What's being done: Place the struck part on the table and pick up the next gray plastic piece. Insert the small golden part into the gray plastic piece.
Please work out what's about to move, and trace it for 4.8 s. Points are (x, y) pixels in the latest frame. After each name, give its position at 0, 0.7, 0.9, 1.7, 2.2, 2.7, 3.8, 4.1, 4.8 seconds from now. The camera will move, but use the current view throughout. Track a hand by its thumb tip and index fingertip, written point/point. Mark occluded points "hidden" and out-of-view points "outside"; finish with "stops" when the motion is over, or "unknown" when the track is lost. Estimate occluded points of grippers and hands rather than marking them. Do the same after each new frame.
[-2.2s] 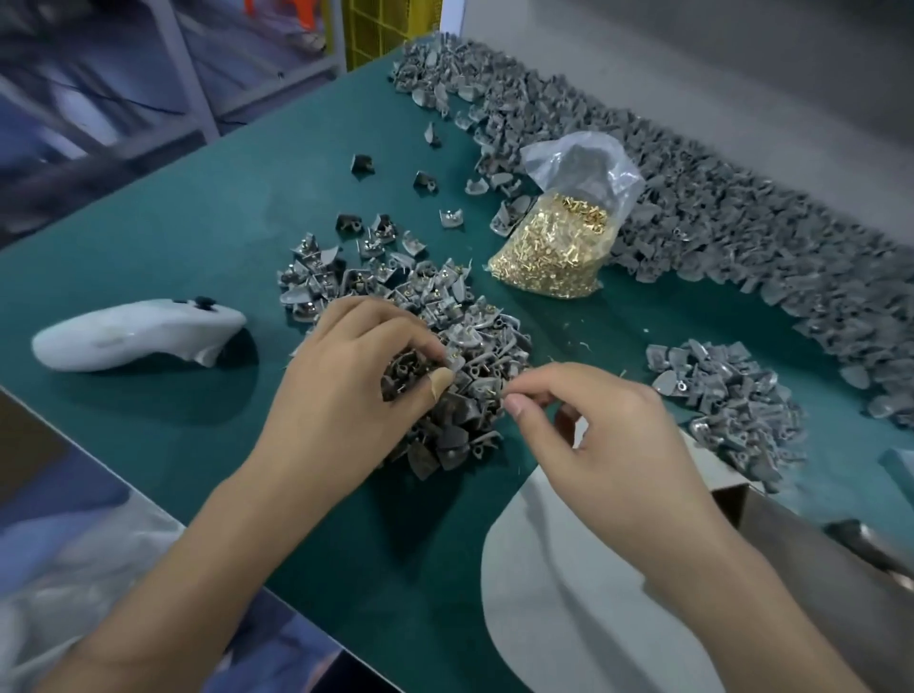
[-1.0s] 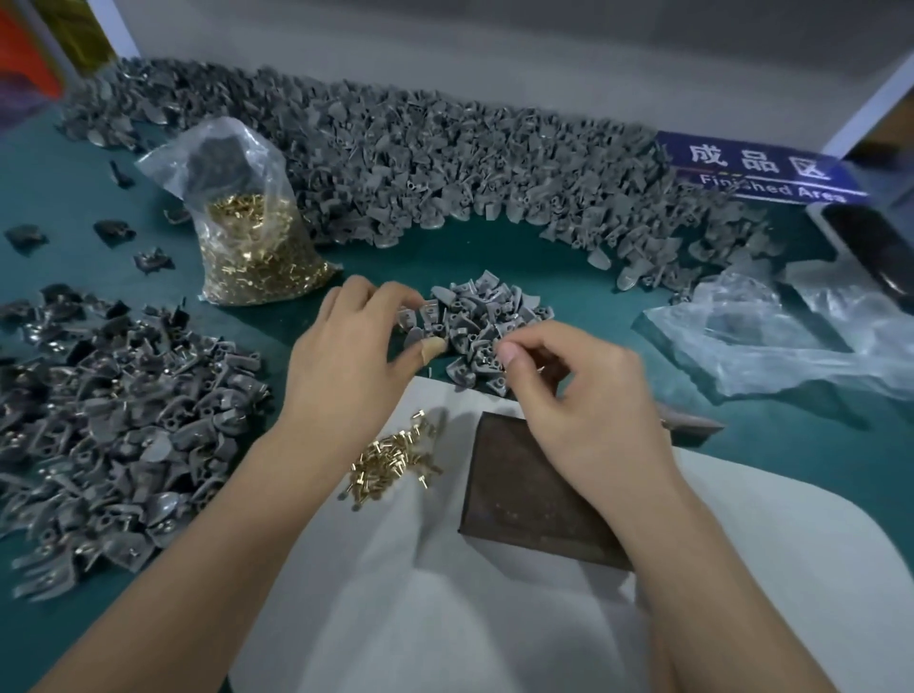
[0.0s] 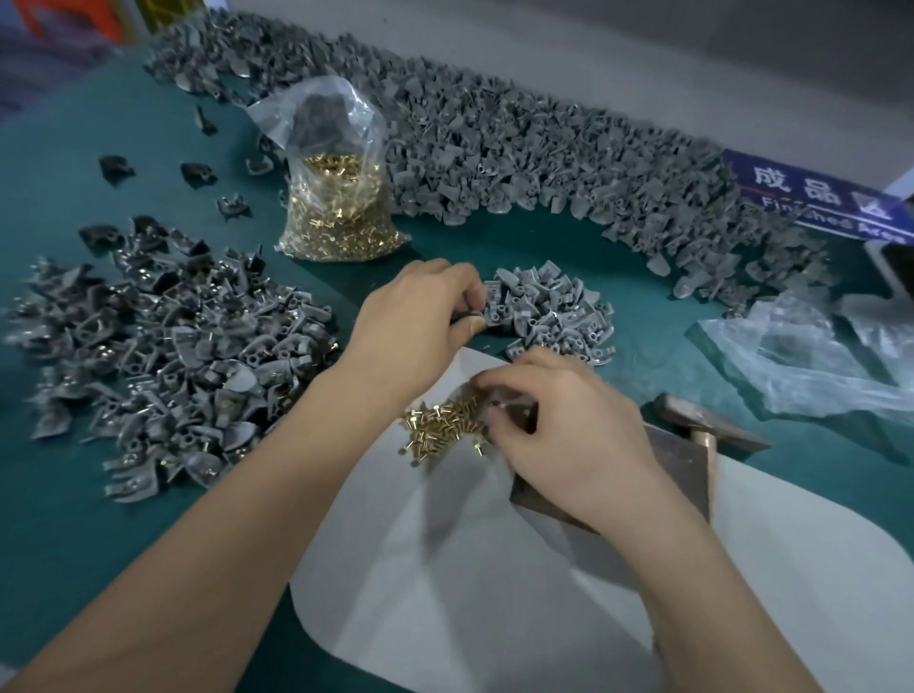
gray plastic piece: (478, 314) (547, 308) (572, 322) (564, 318) (583, 304) (571, 314) (572, 317) (575, 320) (580, 328)
left hand: (480, 315)/(480, 301) (544, 319)/(555, 289) (572, 329)/(581, 306) (552, 311)/(564, 277) (564, 313)/(568, 296) (563, 318)/(572, 303) (565, 322)/(572, 307) (567, 325)/(581, 311) (575, 325)/(586, 310)
right hand: (493, 402)/(462, 381) (607, 325)/(609, 311) (624, 317)/(613, 299) (592, 326)/(590, 310) (596, 314)/(606, 297) (580, 326)/(580, 312) (589, 323)/(584, 310) (589, 325)/(593, 317) (588, 337)/(586, 332)

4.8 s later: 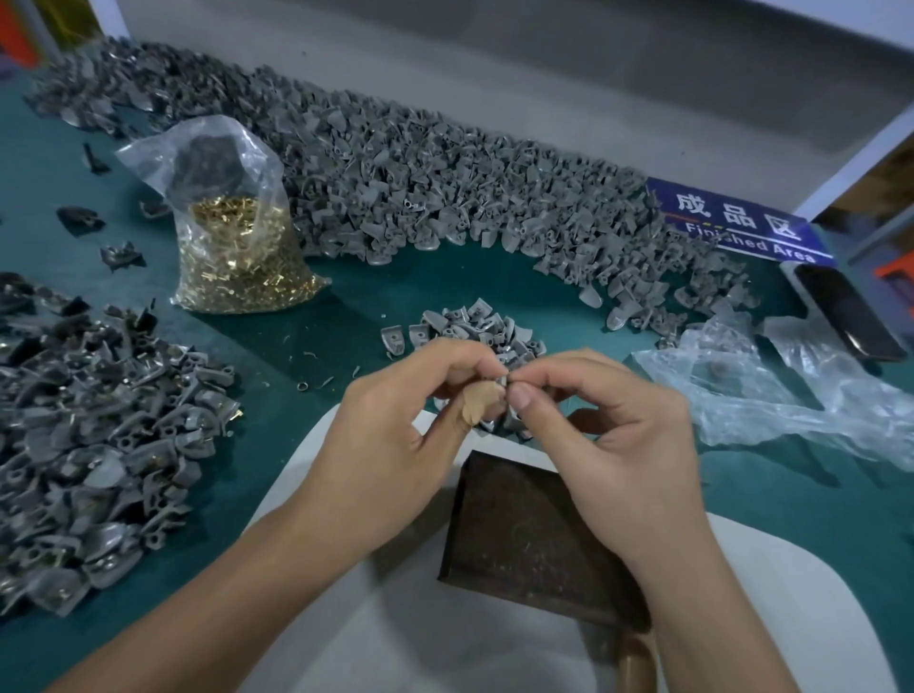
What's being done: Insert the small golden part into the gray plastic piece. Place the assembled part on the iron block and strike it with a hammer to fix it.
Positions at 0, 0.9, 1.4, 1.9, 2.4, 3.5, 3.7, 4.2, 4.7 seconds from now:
small wooden-handled hammer: (637, 657) (637, 657) (637, 657) (637, 657) (637, 657) (641, 661) (639, 653) (703, 516) (682, 531)
gray plastic piece: (501, 386) (505, 381) (506, 392) (502, 377) (499, 377) (555, 452) (561, 490) (546, 494) (547, 488)
small golden rivet: hidden hidden hidden (507, 375) (504, 368) (565, 446) (570, 484) (545, 487) (549, 482)
left hand: (495, 383)/(503, 368) (501, 384)/(504, 366) (495, 392)/(508, 375) (493, 382)/(504, 363) (488, 378)/(500, 356) (543, 434)/(550, 429) (551, 473)/(562, 467) (535, 487)/(536, 477) (531, 483)/(523, 483)
right hand: (512, 392)/(508, 390) (526, 388)/(520, 381) (522, 394)/(511, 398) (514, 384)/(500, 390) (512, 381)/(502, 380) (656, 492)/(666, 544) (631, 540)/(641, 546) (699, 535)/(706, 531) (678, 529)/(660, 489)

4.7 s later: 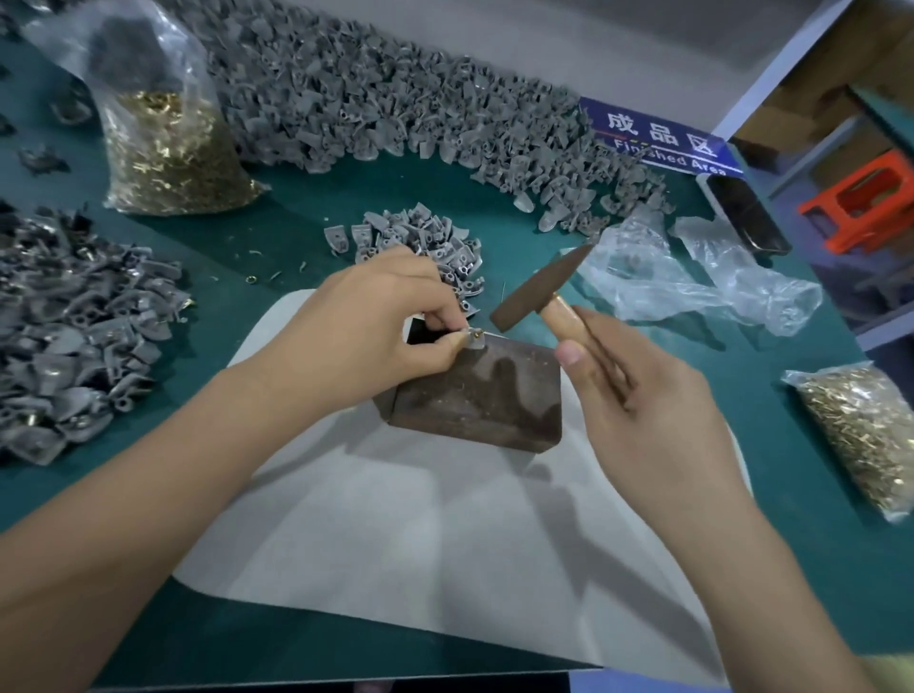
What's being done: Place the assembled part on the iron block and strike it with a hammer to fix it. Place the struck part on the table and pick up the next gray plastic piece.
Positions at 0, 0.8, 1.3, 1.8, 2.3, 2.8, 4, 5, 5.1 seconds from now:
small wooden-handled hammer: (567, 327) (550, 336) (548, 342) (546, 337) (541, 334) (543, 329) hidden (631, 411) (631, 411)
gray plastic piece: (476, 340) (475, 341) (474, 342) (471, 339) (469, 339) (470, 338) (441, 254) (457, 262) (458, 259)
small golden rivet: (477, 334) (473, 335) (472, 334) (470, 334) (470, 334) (470, 333) (445, 250) (475, 260) (472, 259)
left hand: (462, 337)/(456, 338) (465, 335)/(462, 334) (465, 334)/(461, 331) (464, 333)/(460, 329) (460, 330)/(459, 326) (460, 326)/(460, 322) (429, 259)/(431, 245) (444, 268)/(452, 250) (444, 270)/(454, 249)
right hand: (573, 345)/(562, 322) (565, 358)/(552, 325) (561, 362)/(551, 337) (557, 359)/(555, 323) (549, 351)/(545, 323) (552, 353)/(543, 325) (452, 255)/(452, 246) (484, 269)/(479, 260) (480, 271)/(477, 258)

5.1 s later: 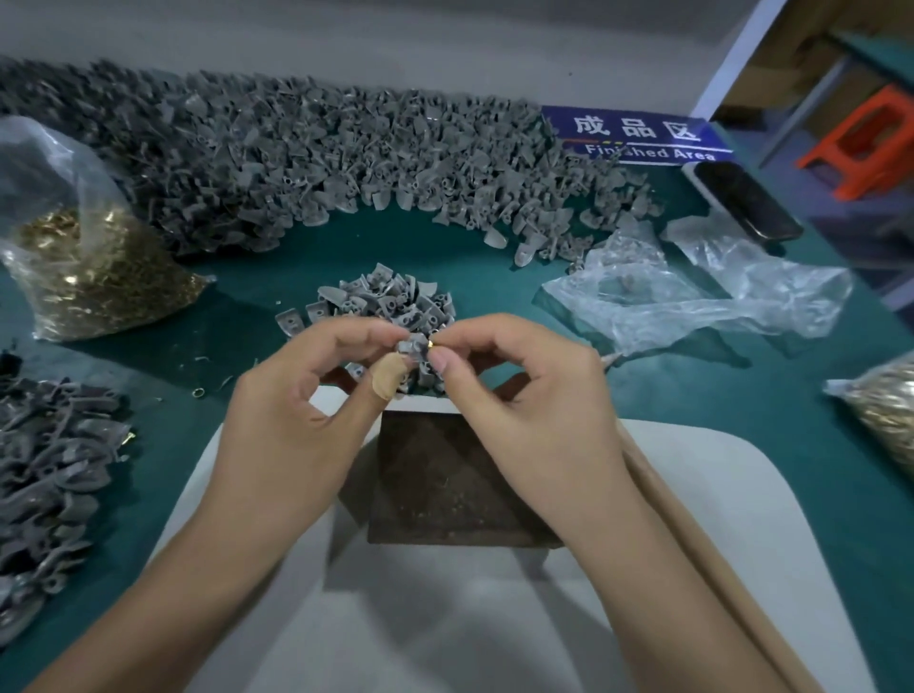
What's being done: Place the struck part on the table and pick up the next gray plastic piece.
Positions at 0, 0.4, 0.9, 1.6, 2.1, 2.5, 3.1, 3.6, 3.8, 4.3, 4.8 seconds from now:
gray plastic piece: (413, 347) (415, 353) (419, 352) (438, 341) (425, 340) (418, 353) (426, 356) (418, 358) (409, 352) (406, 343) (420, 359)
small golden rivet: (430, 343) (426, 349) (433, 342) (456, 327) (446, 326) (442, 331) (433, 334) (424, 338) hidden hidden hidden
left hand: (399, 361)/(405, 337) (402, 366)/(407, 337) (409, 364)/(400, 343) (391, 358)/(400, 362) (409, 368)/(408, 364) (399, 352)/(407, 348) (422, 372)/(427, 355) (404, 357)/(417, 333) (413, 362)/(416, 342) (385, 341)/(411, 317) (401, 372)/(418, 340)
right hand: (442, 353)/(434, 341) (441, 359)/(429, 346) (440, 352)/(437, 342) (451, 341)/(451, 334) (440, 347)/(437, 336) (444, 342)/(431, 341) (443, 344)/(436, 340) (438, 346)/(430, 340) (428, 352)/(420, 348) (429, 361)/(423, 364) (443, 371)/(439, 371)

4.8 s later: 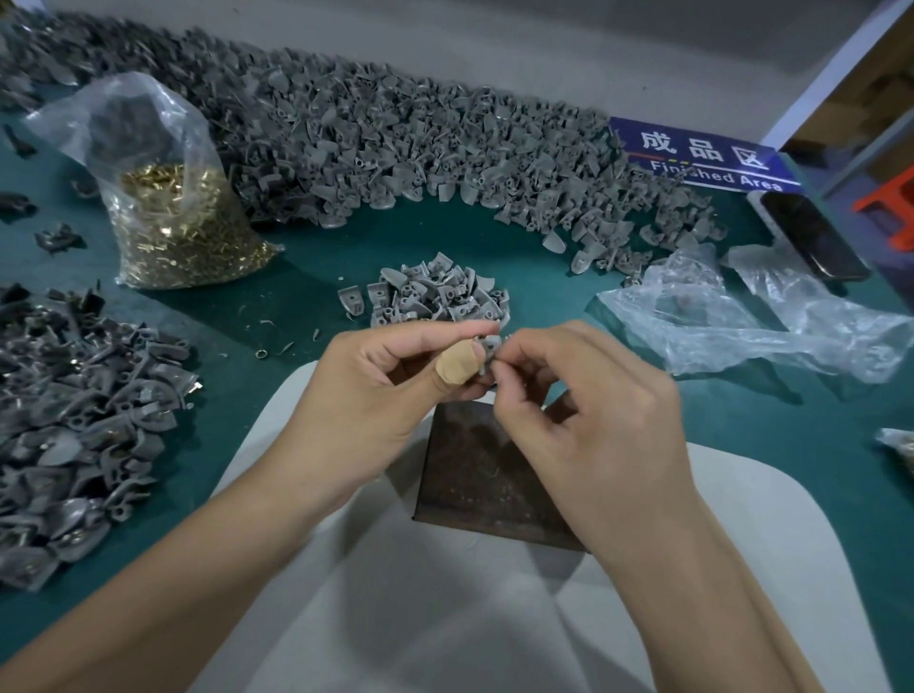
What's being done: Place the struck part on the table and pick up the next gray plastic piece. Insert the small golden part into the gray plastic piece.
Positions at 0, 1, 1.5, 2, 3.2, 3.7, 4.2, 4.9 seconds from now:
small wooden-handled hammer: (731, 557) (731, 557) (649, 432) (680, 434) (613, 439) (598, 443) (599, 430) (627, 439)
gray plastic piece: (488, 349) (490, 338) (517, 437) (513, 429) (511, 431) (507, 429) stops
small golden rivet: hidden (497, 336) (525, 432) (512, 424) (511, 426) (507, 425) stops
left hand: (470, 359)/(488, 329) (477, 346)/(489, 321) (511, 421)/(517, 416) (501, 427)/(497, 419) (496, 421)/(499, 417) (494, 423)/(494, 419) (497, 423)/(492, 416) (492, 417)/(493, 412)
right hand: (509, 363)/(506, 363) (501, 351)/(498, 351) (654, 447)/(693, 428) (679, 451)/(684, 431) (613, 455)/(613, 398) (615, 461)/(609, 401) (611, 452)/(608, 388) (620, 460)/(625, 397)

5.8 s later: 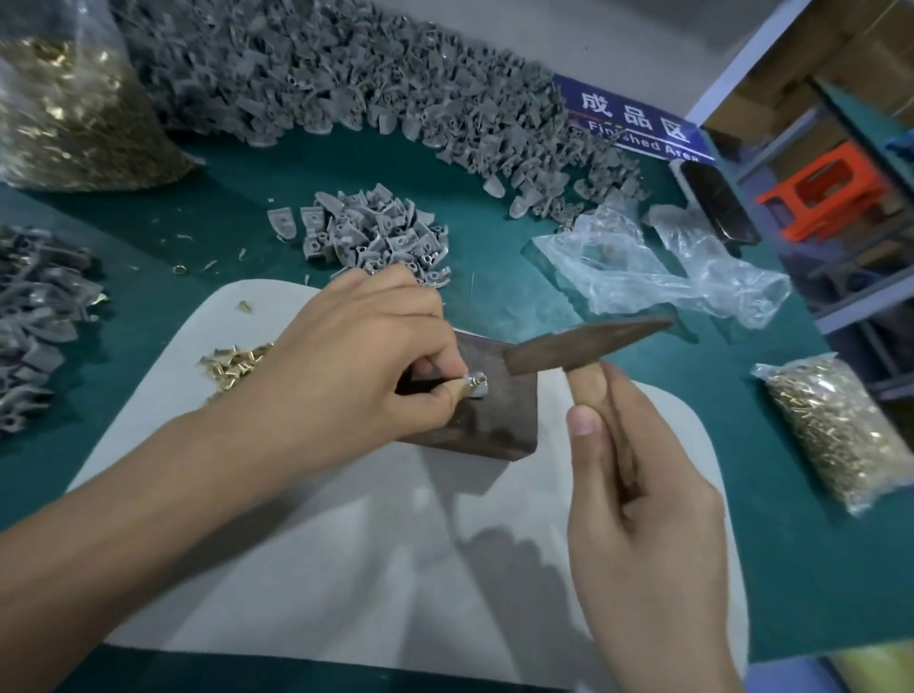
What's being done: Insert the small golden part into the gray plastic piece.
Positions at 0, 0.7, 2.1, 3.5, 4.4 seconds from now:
small wooden-handled hammer: (588, 387) (561, 337) (576, 313) (569, 320) (459, 384)
gray plastic piece: (476, 386) (464, 355) (461, 349) (464, 353) (216, 329)
small golden rivet: (474, 380) (471, 354) (468, 349) (466, 344) hidden
left hand: (462, 382)/(446, 387) (448, 357)/(440, 367) (449, 355)/(440, 362) (459, 360)/(444, 362) (217, 331)/(228, 318)
right hand: (572, 426)/(563, 362) (563, 360)/(551, 325) (573, 341)/(555, 341) (567, 328)/(567, 333) (223, 327)/(210, 327)

